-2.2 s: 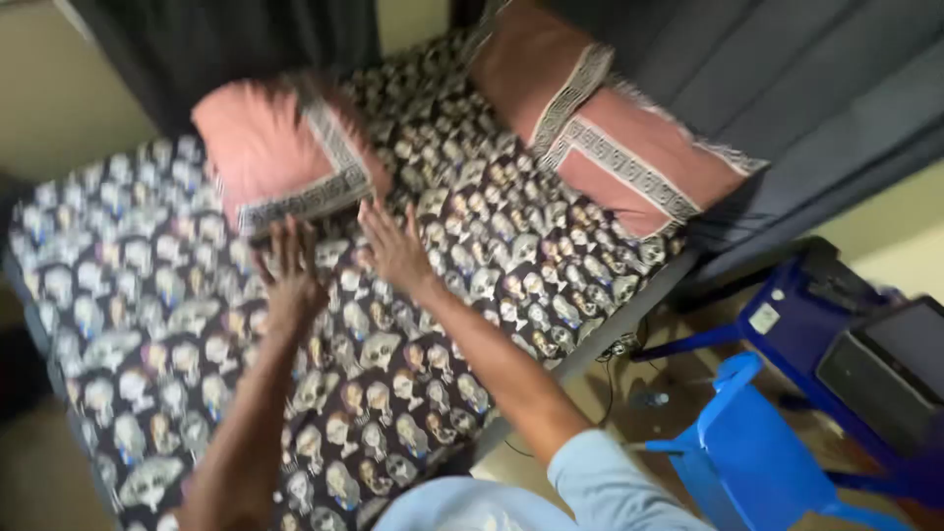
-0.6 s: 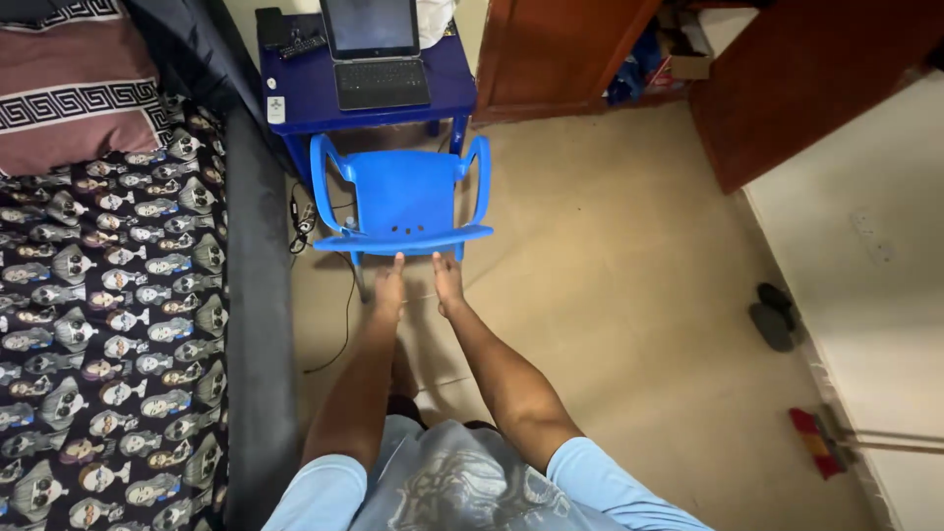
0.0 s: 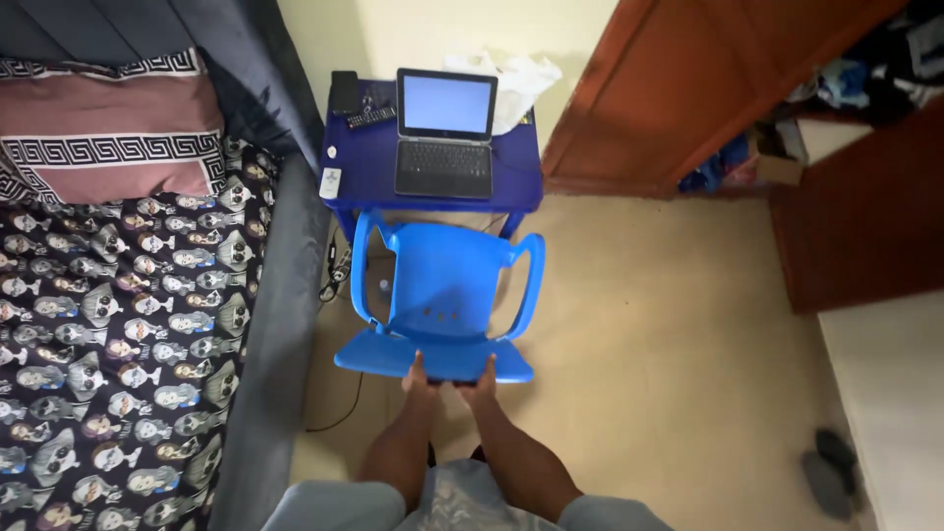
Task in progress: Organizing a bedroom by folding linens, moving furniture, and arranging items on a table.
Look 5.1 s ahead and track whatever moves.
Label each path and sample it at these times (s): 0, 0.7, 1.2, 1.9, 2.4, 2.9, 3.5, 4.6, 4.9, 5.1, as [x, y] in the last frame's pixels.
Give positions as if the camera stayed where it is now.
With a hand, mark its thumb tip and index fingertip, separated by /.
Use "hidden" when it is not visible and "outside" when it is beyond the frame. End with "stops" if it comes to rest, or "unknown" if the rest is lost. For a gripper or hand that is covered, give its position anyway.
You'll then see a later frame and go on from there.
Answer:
blue plastic chair: [440, 299] [483, 313] [510, 392] outside outside outside stops
left hand: [438, 354]/[421, 338] [491, 366]/[473, 374] [562, 495]/[544, 507] outside outside outside [669, 424]/[661, 420] [553, 187]/[554, 193] [523, 142]/[515, 154] [516, 136]/[509, 151]
right hand: [493, 349]/[475, 349] [546, 343]/[551, 339] [605, 428]/[603, 411] outside outside outside [679, 383]/[667, 374] [553, 170]/[548, 172] [513, 146]/[509, 147] [498, 149]/[496, 145]

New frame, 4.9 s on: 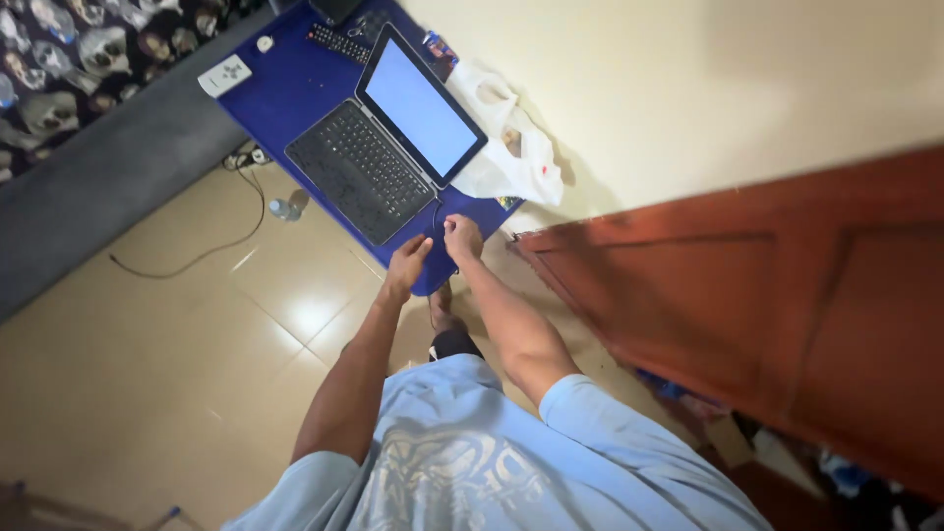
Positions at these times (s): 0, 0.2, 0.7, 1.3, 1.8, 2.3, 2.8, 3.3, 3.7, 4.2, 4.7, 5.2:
black laptop: [389, 140] [389, 140] [389, 140] [379, 147] [351, 159] [356, 171] [361, 176] [313, 179] [39, 297] outside outside outside
left hand: [431, 237]/[424, 236] [441, 221]/[433, 223] [412, 221]/[412, 226] [375, 224]/[355, 238] [347, 221]/[355, 233] [328, 225]/[352, 230] [358, 209]/[357, 233] [327, 212]/[330, 226] [98, 284]/[129, 279] outside outside outside
right hand: [447, 221]/[447, 217] [440, 207]/[445, 200] [442, 207]/[451, 206] [426, 99]/[444, 84] [360, 170]/[374, 147] [360, 236]/[350, 213] [399, 192]/[419, 171] [365, 181]/[388, 190] [155, 247]/[168, 250] outside outside outside

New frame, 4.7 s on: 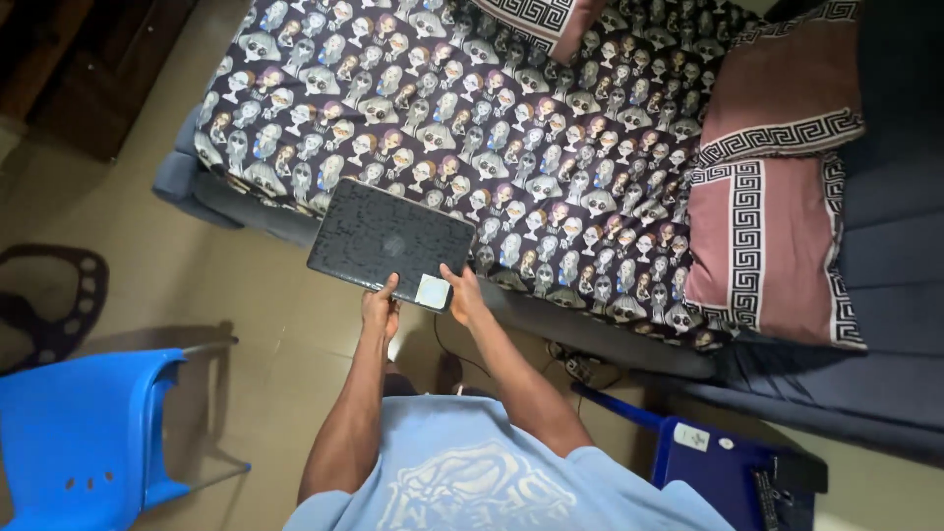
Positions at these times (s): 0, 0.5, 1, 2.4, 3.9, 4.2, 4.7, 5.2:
black laptop: [392, 245] [373, 190] [371, 182] stops
black remote with white buttons: [767, 499] [767, 499] [767, 499] [767, 499] [767, 499] [754, 484] [753, 487] [623, 389]
slim black remote: outside outside outside outside outside outside [784, 524] [658, 400]
left hand: [401, 270]/[390, 269] [376, 210]/[371, 207] [375, 203]/[371, 211] [553, 456]/[582, 422] [715, 492]/[752, 482] [733, 480]/[740, 481] [722, 481]/[731, 470] [610, 398]/[599, 378]
right hand: [439, 262]/[446, 254] [420, 223]/[438, 221] [409, 210]/[422, 206] [562, 500]/[577, 507] [756, 530]/[772, 519] [760, 527]/[762, 521] [766, 525]/[776, 516] [642, 404]/[655, 396]

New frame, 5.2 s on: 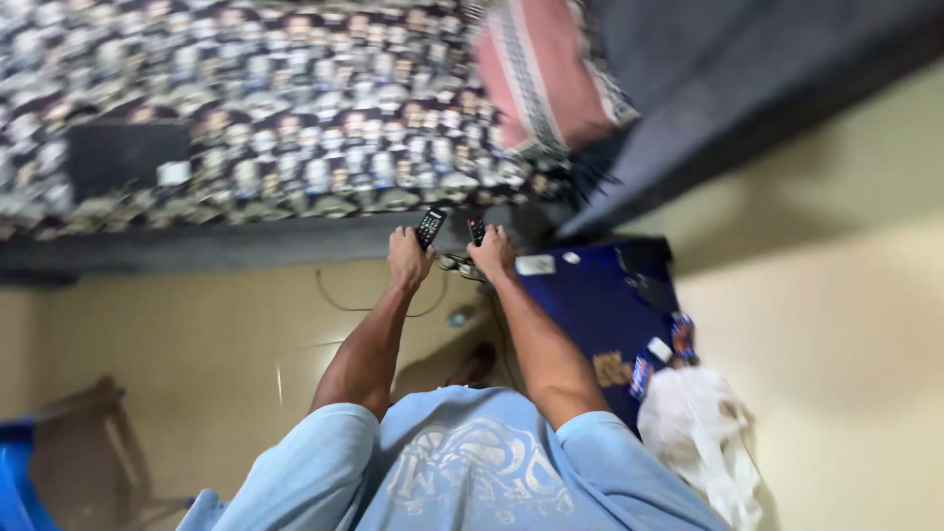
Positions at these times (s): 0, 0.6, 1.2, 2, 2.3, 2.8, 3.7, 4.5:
black remote with white buttons: [426, 232] [151, 303] [91, 219] [109, 162] [104, 154] [96, 165] stops
slim black remote: [476, 232] [218, 268] [152, 182] [131, 157] [121, 150] [116, 160] stops
left hand: [432, 249]/[416, 237] [174, 310]/[152, 313] [103, 226]/[84, 231] [114, 166]/[92, 163] [104, 154]/[84, 150] [119, 142]/[90, 114] [375, 294]/[387, 248] [524, 311]/[538, 267]
right hand: [472, 245]/[484, 233] [207, 271]/[234, 241] [141, 194]/[179, 174] [118, 157]/[145, 154] [105, 147]/[131, 142] [140, 144]/[163, 143] [394, 304]/[428, 300] [547, 334]/[575, 334]

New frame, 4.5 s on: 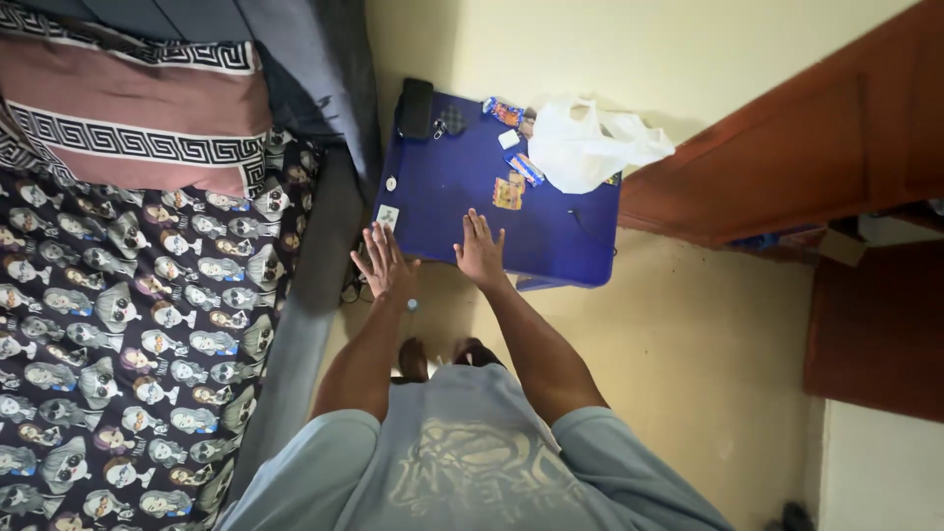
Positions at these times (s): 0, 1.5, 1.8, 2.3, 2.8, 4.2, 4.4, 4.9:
small white remote: [385, 220] [385, 210] [369, 235] [318, 472] outside outside outside outside
flat black case: [416, 108] [415, 94] [403, 149] [317, 370] outside outside outside outside
left hand: [425, 256]/[386, 226] [403, 215]/[379, 215] [388, 237]/[362, 247] [333, 455]/[313, 481] outside outside outside outside
right hand: [455, 245]/[465, 217] [397, 110]/[436, 87] [395, 173]/[416, 135] [327, 396]/[309, 345] outside outside outside outside

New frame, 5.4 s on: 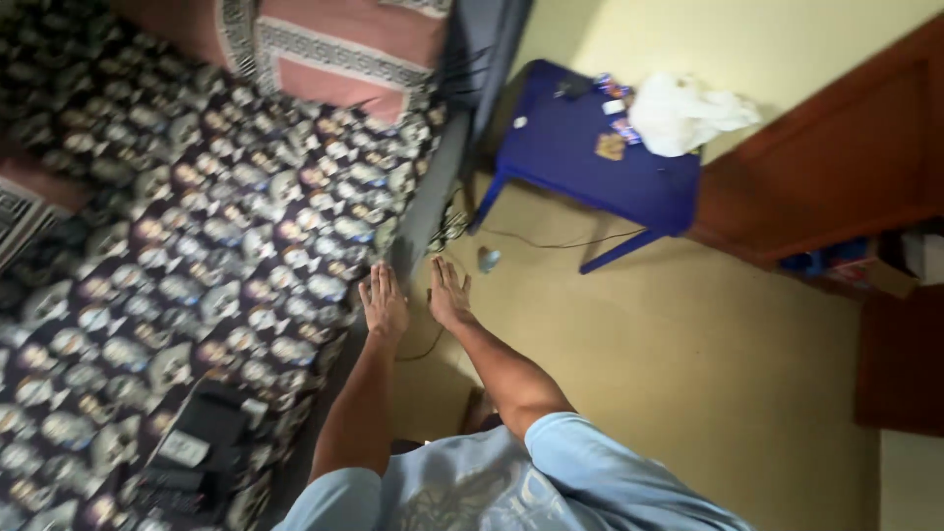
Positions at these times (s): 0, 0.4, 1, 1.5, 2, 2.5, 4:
white plastic bag: [684, 112] [684, 112] [684, 112] [684, 112] [668, 117] [668, 95] [399, 429]
left hand: [404, 300]/[389, 270] [517, 271]/[513, 243] [588, 208]/[586, 190] [630, 159]/[614, 130] [653, 121]/[642, 102] [681, 82]/[678, 84] [375, 420]/[378, 420]
right hand: [430, 290]/[434, 261] [548, 266]/[562, 250] [620, 211]/[633, 199] [685, 144]/[719, 145] [689, 106]/[704, 94] [660, 97]/[661, 90] [467, 450]/[387, 429]

